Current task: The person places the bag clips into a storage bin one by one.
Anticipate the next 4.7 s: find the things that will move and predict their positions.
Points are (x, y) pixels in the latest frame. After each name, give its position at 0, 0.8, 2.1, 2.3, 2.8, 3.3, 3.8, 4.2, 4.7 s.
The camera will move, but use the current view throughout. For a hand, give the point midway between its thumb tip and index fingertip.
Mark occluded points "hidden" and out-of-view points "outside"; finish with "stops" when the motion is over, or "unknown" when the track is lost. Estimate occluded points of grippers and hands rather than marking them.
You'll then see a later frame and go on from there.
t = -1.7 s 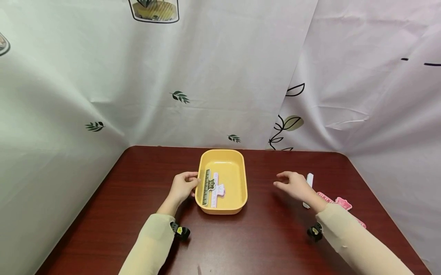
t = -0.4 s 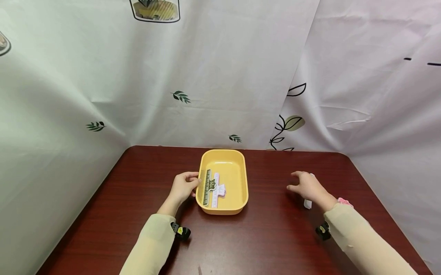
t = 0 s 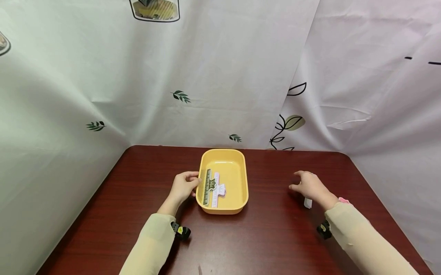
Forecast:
blue and white bag clip: (309, 195) (309, 195) (307, 194) (304, 192) (298, 190) (300, 189) (293, 190) (286, 189) (279, 187)
right hand: (291, 182) (296, 186) (301, 187) (301, 185) (296, 184) (298, 180) (295, 184) (288, 184) (282, 183)

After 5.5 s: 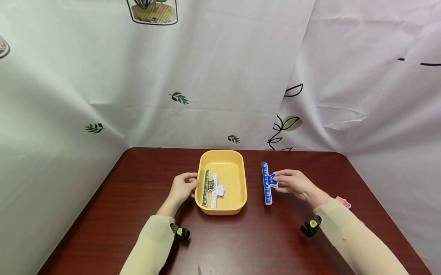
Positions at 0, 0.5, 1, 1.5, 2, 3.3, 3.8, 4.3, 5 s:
blue and white bag clip: (267, 183) (262, 181) (256, 180) (250, 179) (244, 179) (233, 181) (229, 182) stops
right hand: (271, 179) (265, 175) (261, 175) (253, 176) (246, 174) (235, 176) (230, 178) (228, 178) (226, 178)

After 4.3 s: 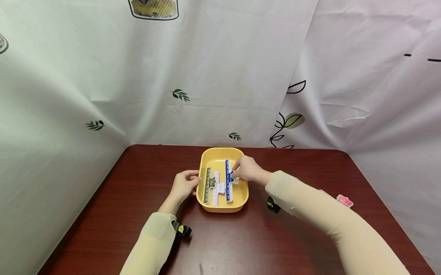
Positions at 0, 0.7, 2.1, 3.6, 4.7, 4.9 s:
right hand: (229, 176) (227, 176) (225, 174) (235, 169) (250, 171) (253, 171)

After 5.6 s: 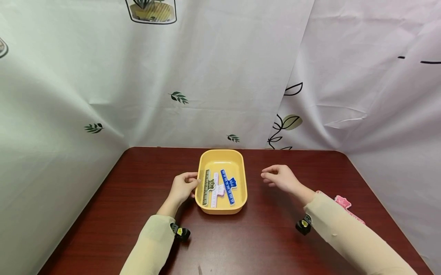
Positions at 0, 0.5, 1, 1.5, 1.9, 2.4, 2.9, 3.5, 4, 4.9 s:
right hand: (260, 175) (267, 176) (273, 178) (281, 180) (286, 181) (291, 183) (295, 184) (300, 185) (306, 185) (325, 187)

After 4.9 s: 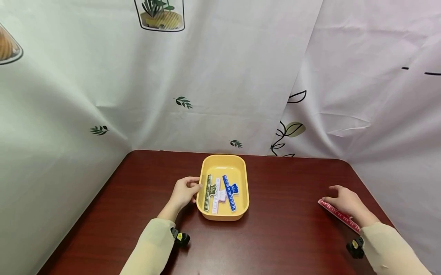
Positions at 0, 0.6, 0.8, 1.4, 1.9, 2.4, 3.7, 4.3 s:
pink bag clip: (340, 215) (340, 215) (340, 215) (341, 216) (342, 217) (340, 218) (322, 205) (314, 201)
right hand: (328, 195) (335, 202) (335, 204) (336, 210) (339, 211) (341, 210) (330, 204) (320, 200)

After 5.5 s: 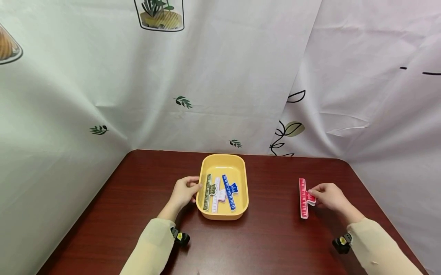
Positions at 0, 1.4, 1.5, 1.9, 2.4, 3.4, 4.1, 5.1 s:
pink bag clip: (305, 198) (291, 195) (290, 195) (285, 193) (280, 190) (272, 189) (264, 187) (256, 184)
right hand: (309, 196) (295, 193) (294, 193) (288, 190) (283, 188) (275, 185) (267, 184) (259, 181)

